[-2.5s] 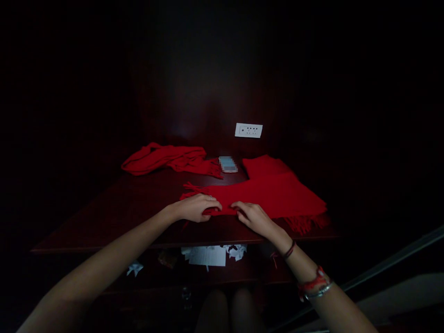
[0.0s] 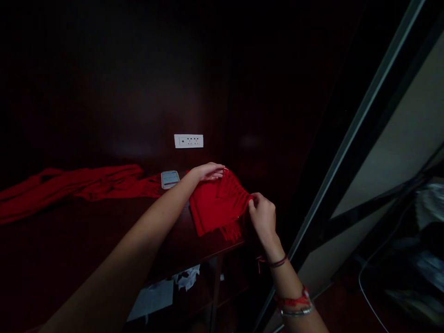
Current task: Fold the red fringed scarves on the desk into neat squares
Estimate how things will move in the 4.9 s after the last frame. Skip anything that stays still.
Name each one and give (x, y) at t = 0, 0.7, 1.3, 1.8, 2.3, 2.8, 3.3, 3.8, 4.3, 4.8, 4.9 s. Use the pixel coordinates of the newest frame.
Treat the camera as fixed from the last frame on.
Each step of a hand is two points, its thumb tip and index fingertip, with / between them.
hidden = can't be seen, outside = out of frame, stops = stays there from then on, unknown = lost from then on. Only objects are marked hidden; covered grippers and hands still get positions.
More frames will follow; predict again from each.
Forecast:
red fringed scarf: (219, 203) (218, 206) (218, 209) (215, 207) (218, 210) (220, 211) (151, 163) (62, 202) (80, 169) (76, 241) (79, 240)
left hand: (225, 168)/(227, 171) (202, 189)/(201, 188) (202, 198)/(198, 196) unknown
right hand: (252, 200)/(248, 197) (253, 196)/(250, 202) (224, 189)/(221, 182) (224, 191)/(220, 188) (223, 193)/(218, 192) (228, 189)/(220, 187) (164, 128)/(173, 129) (121, 189)/(123, 175) (132, 175)/(128, 171) (133, 250)/(116, 239) (128, 245)/(117, 229)

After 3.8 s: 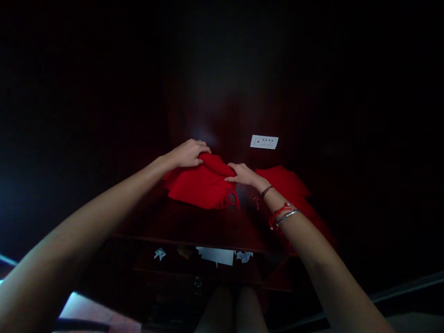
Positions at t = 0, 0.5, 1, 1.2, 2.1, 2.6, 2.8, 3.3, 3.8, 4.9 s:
red fringed scarf: (205, 183) (218, 167) (209, 207) (209, 207) (210, 206) (210, 206) (210, 206) (210, 206) (210, 205) (214, 206)
left hand: (202, 161)/(210, 157) (195, 171)/(203, 167) (188, 222)/(196, 213) (192, 218)/(195, 200) (187, 219)/(191, 204) (190, 195)/(195, 191) (205, 201)/(206, 191) (192, 196)/(195, 190) (193, 201)/(193, 194) (192, 199)/(193, 189)
right hand: (225, 180)/(225, 169) (238, 174)/(233, 170) (230, 224)/(221, 212) (226, 219)/(219, 205) (237, 205)/(218, 196) (228, 184)/(222, 177) (222, 193)/(216, 190) (223, 195)/(227, 188) (234, 192)/(230, 190) (246, 202)/(246, 197)

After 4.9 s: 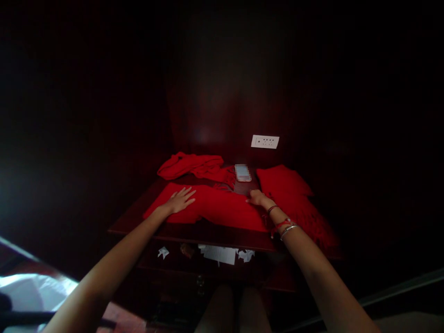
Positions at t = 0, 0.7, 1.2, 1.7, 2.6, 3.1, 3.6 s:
red fringed scarf: (215, 205) (222, 205) (239, 201) (232, 203) (224, 205) (228, 197) (226, 194)
left hand: (194, 199)/(195, 190) (183, 194)/(185, 187) (188, 199)/(187, 190) (163, 202)/(168, 195) (212, 204)/(210, 195) (219, 202)/(217, 191) (217, 197)/(215, 189)
right hand: (247, 202)/(247, 197) (264, 187)/(268, 188) (304, 163)/(301, 165) unknown

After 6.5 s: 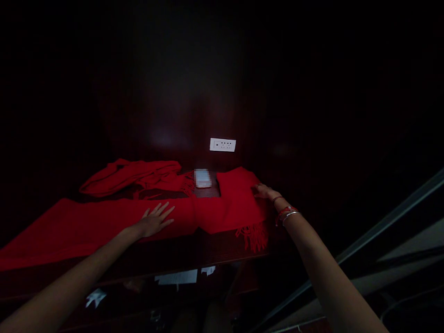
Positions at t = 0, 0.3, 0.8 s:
red fringed scarf: (177, 217) (173, 218) (167, 212)
left hand: (171, 221)/(174, 211) (166, 222)/(169, 210) (150, 221)/(151, 209)
right hand: (255, 196)/(252, 188) (256, 193)/(256, 191) (247, 168)/(247, 169)

